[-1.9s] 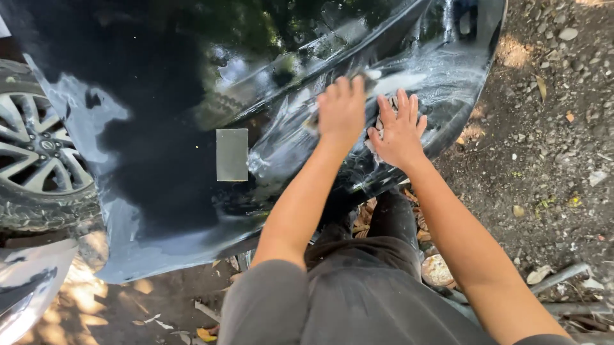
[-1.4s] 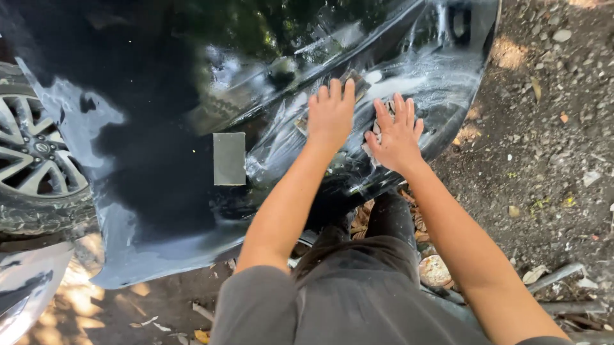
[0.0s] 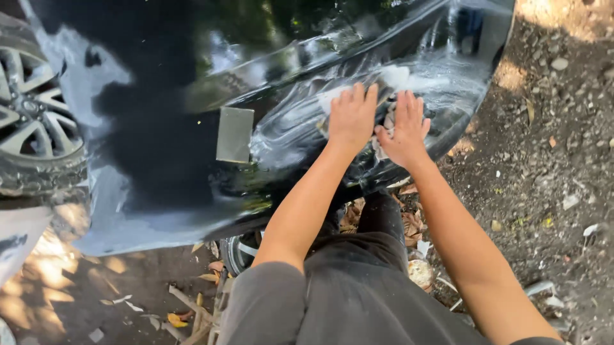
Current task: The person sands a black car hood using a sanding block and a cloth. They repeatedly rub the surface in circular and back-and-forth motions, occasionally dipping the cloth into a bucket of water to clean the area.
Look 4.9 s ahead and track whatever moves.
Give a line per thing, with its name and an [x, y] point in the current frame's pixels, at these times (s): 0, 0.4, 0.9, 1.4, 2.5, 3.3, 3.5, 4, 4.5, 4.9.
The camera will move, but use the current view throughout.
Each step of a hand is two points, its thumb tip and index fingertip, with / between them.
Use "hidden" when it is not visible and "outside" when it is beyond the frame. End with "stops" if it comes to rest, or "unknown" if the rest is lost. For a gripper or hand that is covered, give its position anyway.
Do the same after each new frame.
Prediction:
sanding block wrapped in sandpaper: [353, 108] [280, 140] [293, 139] [301, 123] [357, 78] [349, 77] [328, 95] [350, 72] [306, 101] [306, 105]
light gray cloth: [391, 125] [381, 122] [311, 124] [251, 162] [240, 146] [241, 146] [244, 147] [240, 147] stops
left hand: [367, 111]/[373, 84] [295, 153]/[272, 132] [324, 157]/[293, 136] [326, 145]/[306, 125] [276, 142]/[245, 127] [277, 139]/[246, 126] [279, 140]/[247, 125] [275, 141]/[243, 128] stops
right hand: [378, 130]/[402, 92] [379, 117]/[389, 89] [323, 91]/[307, 102] [287, 128]/[289, 100] [356, 90]/[350, 63] [342, 89]/[335, 62] [339, 103]/[327, 79] [347, 89]/[341, 62] [316, 108]/[306, 84] [323, 113]/[307, 94]

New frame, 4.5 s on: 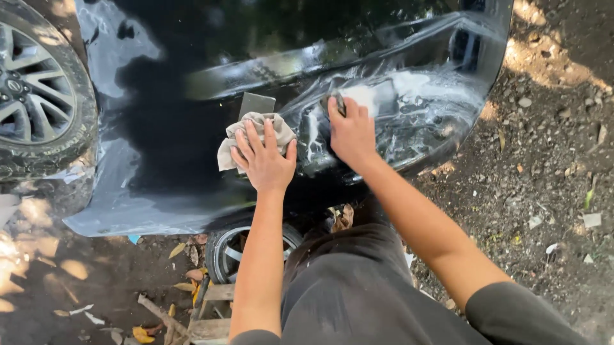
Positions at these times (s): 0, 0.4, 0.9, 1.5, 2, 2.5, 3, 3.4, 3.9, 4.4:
sanding block wrapped in sandpaper: [336, 111] [336, 115] [351, 108] [364, 100] [346, 116] [355, 101] [343, 119] stops
right hand: [344, 120]/[340, 95] [350, 126]/[341, 104] [353, 124]/[348, 101] [360, 118]/[358, 94] [351, 130]/[345, 106] [356, 114]/[353, 87] [345, 135]/[352, 104] stops

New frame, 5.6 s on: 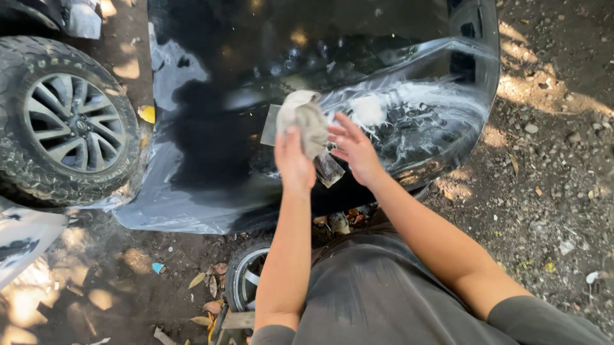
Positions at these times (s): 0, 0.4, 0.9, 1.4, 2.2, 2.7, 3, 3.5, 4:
sanding block wrapped in sandpaper: [325, 165] [325, 165] [325, 165] [325, 165] [325, 165] [325, 165] [325, 165] [325, 165] [337, 111]
light gray cloth: [302, 123] [424, 164] [466, 183] [414, 175] [418, 164] [420, 158] [516, 137] [549, 72] [432, 44]
left hand: [289, 128]/[291, 116] [403, 172]/[394, 157] [425, 174]/[417, 152] [440, 198]/[437, 185] [400, 216]/[391, 213] [437, 193]/[426, 189] [480, 149]/[475, 158] [542, 71]/[539, 58] [372, 115]/[364, 101]
right hand: [335, 140]/[336, 114] [437, 160]/[432, 146] [481, 184]/[469, 173] [419, 173]/[413, 170] [374, 195]/[375, 193] [421, 161]/[422, 160] [536, 129]/[519, 128] [546, 72]/[530, 66] [464, 16]/[436, 23]

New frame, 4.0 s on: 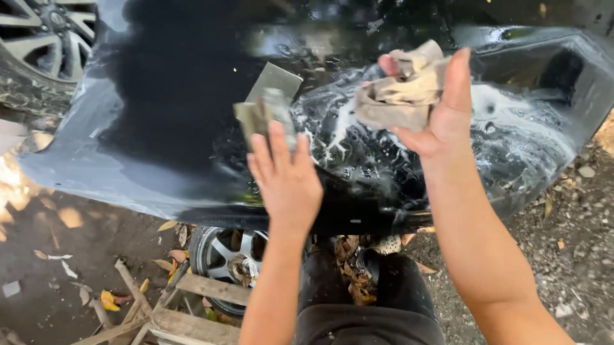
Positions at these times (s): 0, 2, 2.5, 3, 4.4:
sanding block wrapped in sandpaper: [272, 134] hidden hidden hidden [202, 233]
light gray cloth: [403, 88] [396, 199] hidden hidden [392, 228]
left hand: [307, 158]/[300, 137] [279, 215]/[239, 185] unknown
right hand: [465, 56]/[419, 54] [395, 203]/[393, 195] [365, 201]/[367, 197] [394, 215]/[395, 214] [490, 246]/[419, 232]

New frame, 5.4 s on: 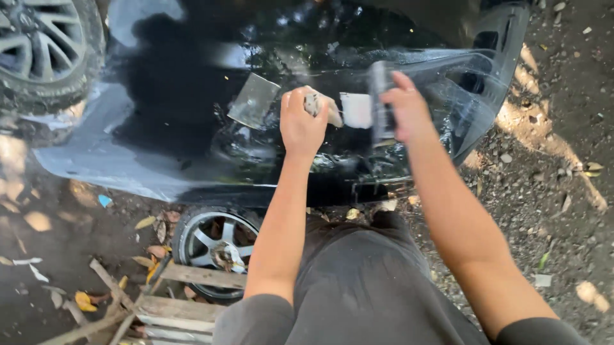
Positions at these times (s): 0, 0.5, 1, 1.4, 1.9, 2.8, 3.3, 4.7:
sanding block wrapped in sandpaper: [382, 103] [397, 93] [322, 75] [313, 74] [306, 78] [283, 35] [291, 52] [287, 64]
light gray cloth: [319, 105] [338, 103] [259, 96] [263, 100] [256, 97] [245, 92] stops
left hand: [329, 104]/[313, 97] [349, 113]/[348, 105] [272, 93]/[255, 88] [272, 95]/[257, 93] unknown
right hand: [385, 97]/[388, 69] [392, 76]/[397, 56] [331, 97]/[317, 81] [330, 89]/[314, 76] [332, 91]/[313, 76] [299, 55]/[277, 37] [317, 69]/[298, 56] [310, 78]/[294, 51]

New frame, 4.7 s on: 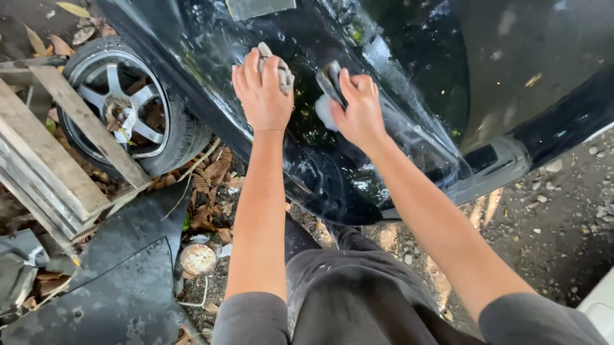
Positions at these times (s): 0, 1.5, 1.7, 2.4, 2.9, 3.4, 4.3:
sanding block wrapped in sandpaper: [333, 84] [326, 82] [359, 119] [338, 67] [380, 99] [319, 73] [331, 116]
light gray cloth: [275, 69] [273, 72] [274, 71] [273, 69] [345, 88] [267, 80] [259, 70]
left hand: [285, 80]/[275, 62] [285, 81]/[276, 63] [285, 80]/[275, 63] [292, 76]/[274, 54] [341, 87]/[338, 80] [286, 85]/[269, 74] [277, 65]/[255, 52]
right hand: [339, 112]/[347, 80] [330, 109]/[339, 79] [349, 133]/[359, 105] [337, 85]/[346, 46] [377, 109]/[397, 78] [333, 113]/[330, 83] [332, 130]/[341, 101]

